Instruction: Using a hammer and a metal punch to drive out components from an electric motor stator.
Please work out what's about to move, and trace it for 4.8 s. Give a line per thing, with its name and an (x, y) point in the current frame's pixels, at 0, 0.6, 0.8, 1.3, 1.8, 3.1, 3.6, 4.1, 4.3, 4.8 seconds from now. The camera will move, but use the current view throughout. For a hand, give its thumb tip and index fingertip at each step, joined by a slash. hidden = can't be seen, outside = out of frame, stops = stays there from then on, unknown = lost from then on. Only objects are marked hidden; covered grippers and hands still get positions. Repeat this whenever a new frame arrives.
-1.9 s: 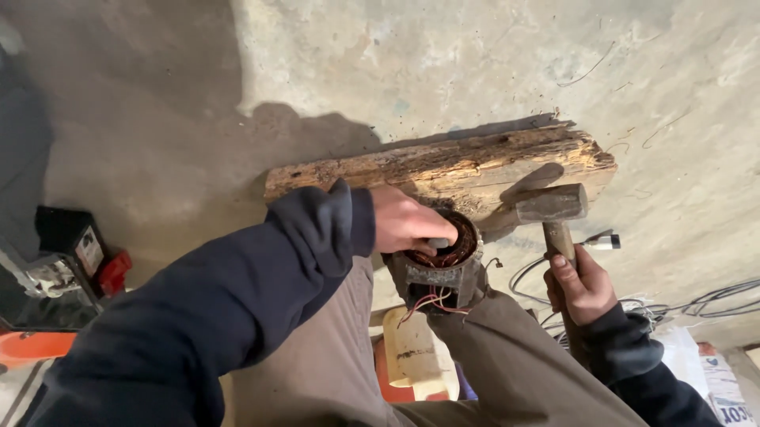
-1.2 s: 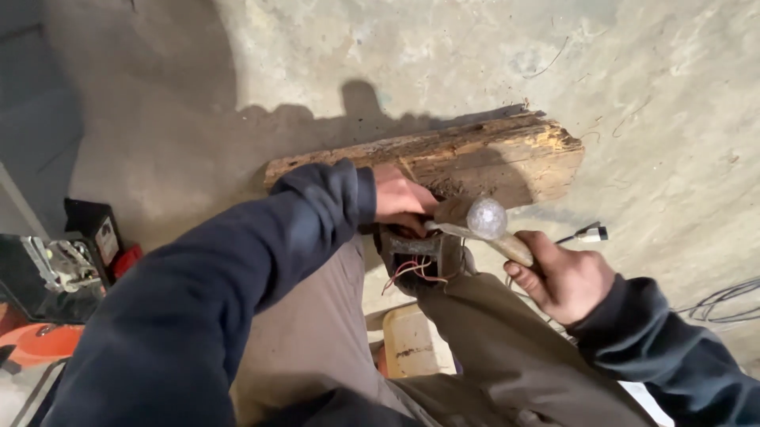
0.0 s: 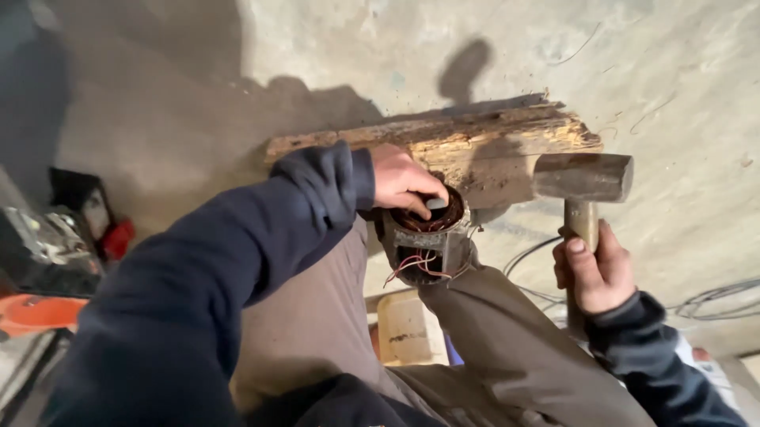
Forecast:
small sledgehammer with wooden handle: (582, 216) (562, 214) (560, 213) (509, 255) (512, 254) (558, 206) (560, 213) (548, 200) (550, 192) (536, 190)
metal punch: (435, 204) (444, 199) (443, 211) (437, 216) hidden (432, 190) (426, 187) (438, 225) hidden hidden
electric motor stator with copper windings: (427, 235) (435, 220) (433, 223) (426, 245) (421, 243) (442, 228) (442, 217) (457, 238) (462, 238) (504, 240)
left hand: (427, 217)/(446, 199) (436, 209)/(457, 194) (431, 213)/(459, 204) (431, 230)/(451, 213) (426, 225)/(435, 209) (448, 209)/(445, 192) (441, 198)/(441, 186) (467, 244)/(448, 192) (468, 248)/(446, 190) (502, 257)/(494, 225)
right hand: (569, 245)/(562, 233) (561, 228)/(549, 230) (560, 227)/(548, 230) (519, 279)/(529, 245) (516, 278)/(528, 253) (558, 221)/(544, 219) (558, 227)/(545, 226) (542, 215)/(543, 219) (545, 209)/(543, 212) (532, 208)/(515, 209)

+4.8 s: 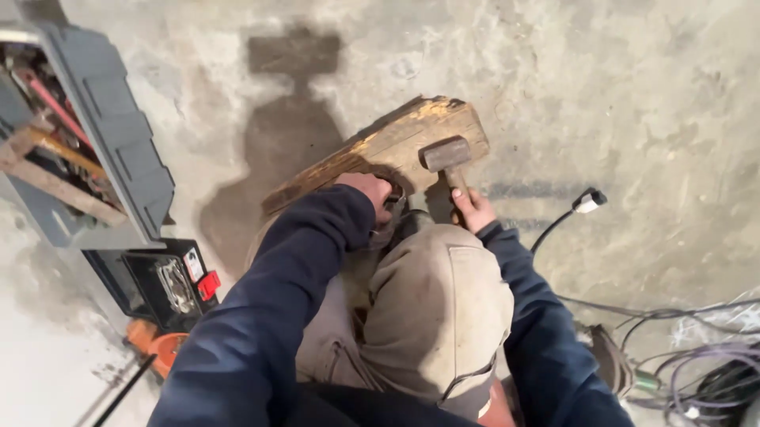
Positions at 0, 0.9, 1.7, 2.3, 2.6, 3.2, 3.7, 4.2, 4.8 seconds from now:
small sledgehammer with wooden handle: (455, 178) (484, 240) (507, 219) (488, 217) (486, 217) (489, 222) (492, 228) (491, 224) (426, 200)
metal punch: hidden (353, 147) (355, 121) (357, 161) (368, 163) (357, 158) (372, 152) (377, 167) hidden
electric motor stator with copper windings: (387, 208) (373, 187) (379, 145) (375, 184) (383, 196) (375, 197) (381, 174) (379, 179) (374, 203)
left hand: (387, 219)/(377, 200) (363, 164)/(362, 157) (343, 122)/(358, 122) (367, 163)/(374, 157) (377, 166)/(382, 159) (367, 158)/(374, 154) (381, 157)/(386, 153) (380, 176)/(389, 172) (393, 189)/(393, 182)
right hand: (455, 192)/(453, 201) (482, 245)/(472, 252) (503, 222)/(502, 241) (483, 220)/(481, 238) (479, 219)/(478, 237) (484, 224)/(482, 242) (487, 228)/(483, 248) (487, 225)/(482, 243) (427, 218)/(443, 205)

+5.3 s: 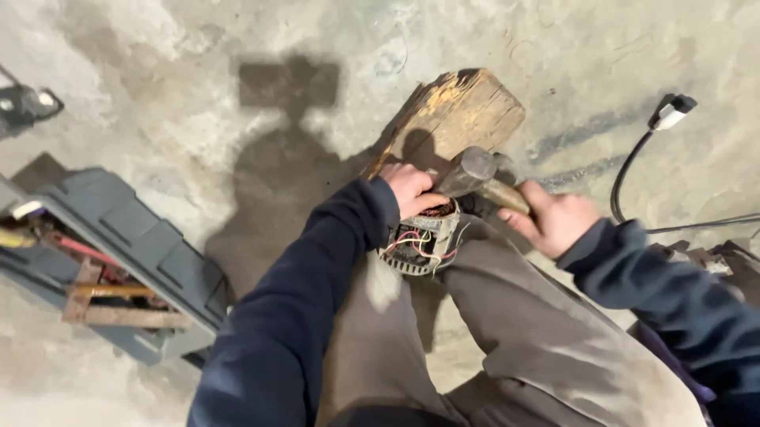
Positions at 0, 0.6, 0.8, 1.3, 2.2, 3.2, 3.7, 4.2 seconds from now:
small sledgehammer with wooden handle: (493, 190) (538, 190) (530, 190) (555, 179) (569, 168) (566, 177) (570, 173) (561, 174)
metal punch: hidden (440, 187) (442, 184) (430, 146) (427, 170) (399, 153) (404, 179) (419, 193)
electric motor stator with copper windings: (420, 235) (421, 236) (421, 231) (432, 197) (425, 199) (414, 190) (413, 194) (411, 197)
left hand: (442, 201)/(423, 193) (444, 197)/(439, 189) (443, 196)/(443, 183) (443, 151)/(443, 151) (437, 183)/(432, 180) (411, 158)/(419, 152) (414, 183)/(420, 178) (428, 198)/(430, 192)
right hand: (507, 217)/(524, 197) (540, 211)/(551, 204) (520, 219)/(535, 214) (551, 189)/(547, 198) (562, 178)/(563, 191) (559, 186)/(562, 199) (563, 182)/(565, 199) (555, 190)/(571, 196)

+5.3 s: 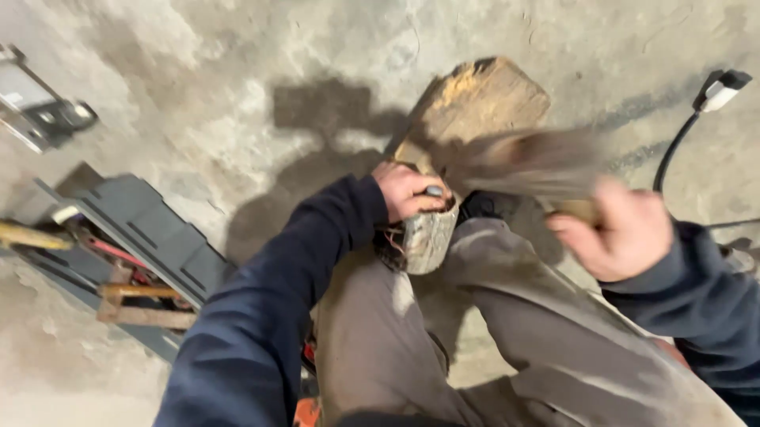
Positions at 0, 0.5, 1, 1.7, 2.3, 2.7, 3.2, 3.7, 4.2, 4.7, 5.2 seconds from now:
small sledgehammer with wooden handle: (552, 184) (532, 179) (494, 194) (505, 184) (670, 114) (640, 105) (572, 164) (506, 187) (655, 165) (541, 175) (505, 191)
metal punch: (433, 191) (439, 195) hidden hidden (445, 183) (442, 183) (449, 185) (445, 190) (446, 188) (445, 191) (440, 184)
left hand: (440, 208)/(443, 197) (445, 212)/(451, 203) (451, 214)/(436, 206) (448, 196)/(446, 185) (455, 199)/(453, 188) (455, 199)/(453, 189) (454, 201)/(453, 192) (450, 204)/(445, 198) (444, 199)/(457, 191) (440, 198)/(454, 190) (438, 196)/(453, 185)
right hand: (541, 221)/(550, 187) (526, 217)/(542, 189) (502, 222)/(515, 201) (516, 215)/(529, 194) (599, 193)/(605, 171) (591, 173)/(601, 160) (550, 189)/(553, 169) (515, 215)/(528, 195) (612, 197)/(596, 179) (540, 210)/(550, 200) (527, 213)/(542, 197)

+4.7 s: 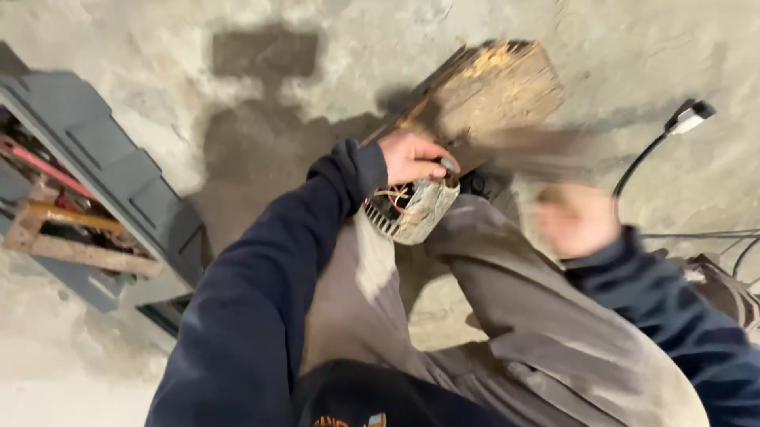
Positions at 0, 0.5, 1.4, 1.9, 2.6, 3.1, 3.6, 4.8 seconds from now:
small sledgehammer with wooden handle: (549, 172) (506, 179) (573, 198) (565, 188) (563, 198) (581, 185) (579, 180) (642, 202)
metal punch: (446, 166) (443, 158) (443, 74) (440, 117) (422, 130) (444, 130) (441, 144) (446, 160)
electric motor stator with copper windings: (412, 204) (411, 200) (449, 116) (423, 136) (419, 168) (437, 141) (431, 151) (414, 186)
left hand: (440, 173)/(455, 168) (439, 171)/(455, 162) (440, 77)/(456, 61) (438, 126)/(447, 114) (423, 134)/(429, 123) (437, 135)/(455, 124) (435, 147)/(450, 142) (441, 172)/(449, 161)
right hand: (538, 207)/(550, 198) (522, 206)/(539, 193) (566, 208)/(561, 220) (554, 198)/(567, 211) (555, 208)/(556, 223) (573, 193)/(572, 210) (571, 188)/(572, 206) (507, 210)/(521, 191)

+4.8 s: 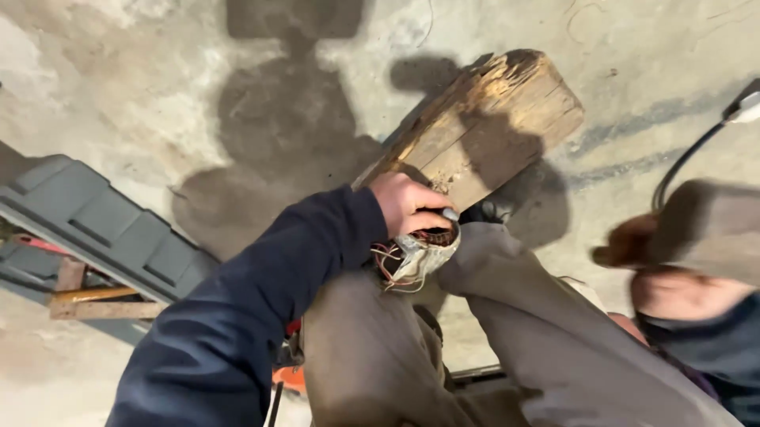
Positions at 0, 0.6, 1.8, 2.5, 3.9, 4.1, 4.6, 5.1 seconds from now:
small sledgehammer with wooden handle: (695, 237) (546, 243) (554, 207) (659, 250) (593, 172) (618, 194) (615, 202) (615, 202)
metal punch: (449, 215) (451, 224) (438, 205) (441, 212) (399, 212) (393, 204) (389, 205) (387, 205)
electric motor stator with copper windings: (419, 249) (419, 256) (418, 216) (412, 244) (431, 236) (432, 226) (431, 233) (435, 239)
left hand: (445, 230)/(452, 214) (443, 237)/(445, 221) (430, 211)/(444, 195) (435, 221)/(441, 213) (437, 225)/(392, 167) (434, 226)/(386, 175) (422, 235)/(396, 191) (414, 238)/(409, 187)
right hand: (529, 256)/(542, 231) (538, 264)/(549, 238) (546, 227)/(557, 208) (532, 264)/(552, 254) (588, 197)/(617, 173) (561, 197)/(577, 178) (443, 250)/(449, 225) (447, 268)/(448, 257)

